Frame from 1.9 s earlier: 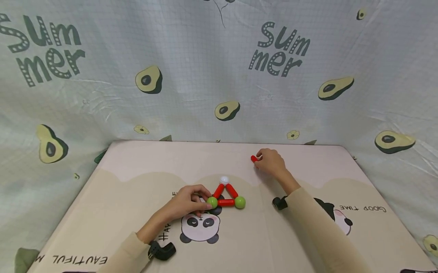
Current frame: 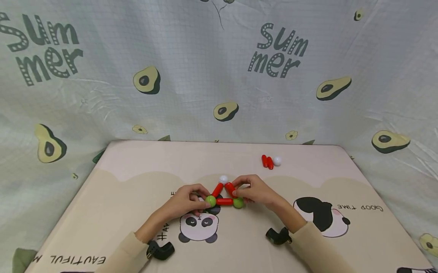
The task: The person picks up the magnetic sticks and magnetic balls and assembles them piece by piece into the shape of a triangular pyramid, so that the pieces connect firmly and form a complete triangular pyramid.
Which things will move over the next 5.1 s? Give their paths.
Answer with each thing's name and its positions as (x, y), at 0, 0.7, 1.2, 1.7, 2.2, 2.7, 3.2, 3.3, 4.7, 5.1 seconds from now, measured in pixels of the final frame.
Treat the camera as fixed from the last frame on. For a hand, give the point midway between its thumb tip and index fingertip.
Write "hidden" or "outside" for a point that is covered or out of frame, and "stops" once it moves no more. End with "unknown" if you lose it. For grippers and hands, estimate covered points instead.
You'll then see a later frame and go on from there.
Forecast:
red magnetic stick: (264, 161) (264, 161) (264, 161) (264, 161) (264, 161) (264, 161) (264, 161) (264, 161) (257, 163) (251, 163)
right hand: (230, 190) (228, 191) (229, 192) (230, 190) (231, 188) (244, 174) (258, 156) (259, 155) (253, 162) (250, 164)

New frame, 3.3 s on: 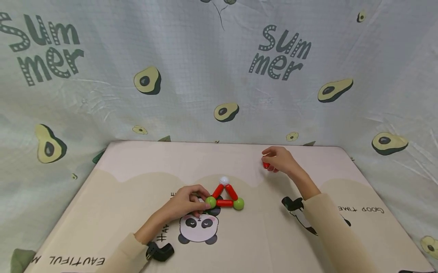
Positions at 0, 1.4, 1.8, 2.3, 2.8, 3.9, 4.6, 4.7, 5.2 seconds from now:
red magnetic stick: (265, 163) (256, 166) (250, 166) (241, 165) (228, 173) (224, 178) stops
right hand: (259, 157) (253, 164) (250, 166) (240, 167) (226, 173) (221, 179) stops

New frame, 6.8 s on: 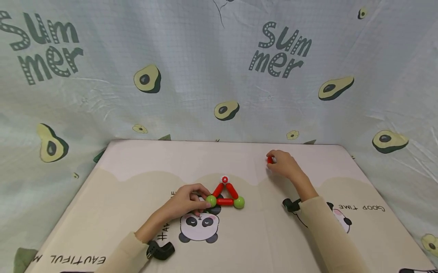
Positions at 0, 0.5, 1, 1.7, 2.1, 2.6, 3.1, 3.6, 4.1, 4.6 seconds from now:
red magnetic stick: (270, 161) (270, 164) (269, 167) (260, 165) (248, 166) (233, 176) (221, 186) (218, 190) stops
right hand: (265, 161) (265, 166) (266, 168) (257, 166) (245, 168) (228, 176) (219, 184) (217, 189) stops

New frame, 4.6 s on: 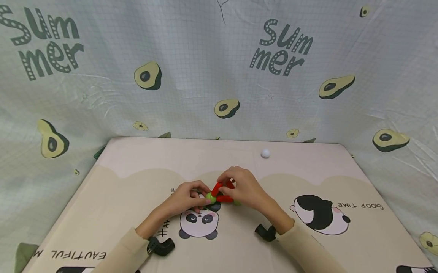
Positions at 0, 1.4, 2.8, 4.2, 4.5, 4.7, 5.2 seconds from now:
white magnetic ball: (266, 153) hidden (265, 153) (259, 155) (255, 156) (249, 158) (237, 164)
right hand: (216, 186) (246, 160) (262, 153) (255, 155) (250, 156) (244, 158) (232, 164)

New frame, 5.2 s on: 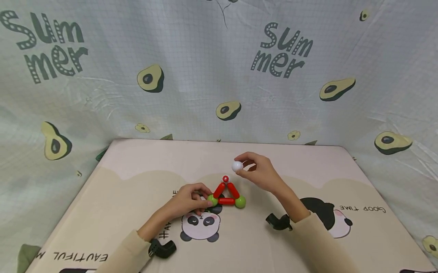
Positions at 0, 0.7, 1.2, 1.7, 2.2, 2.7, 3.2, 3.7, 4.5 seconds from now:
white magnetic ball: (237, 166) (226, 175) (225, 177) (225, 178) (225, 180) stops
right hand: (233, 166) (221, 175) (220, 177) (221, 178) (221, 180) (223, 183) stops

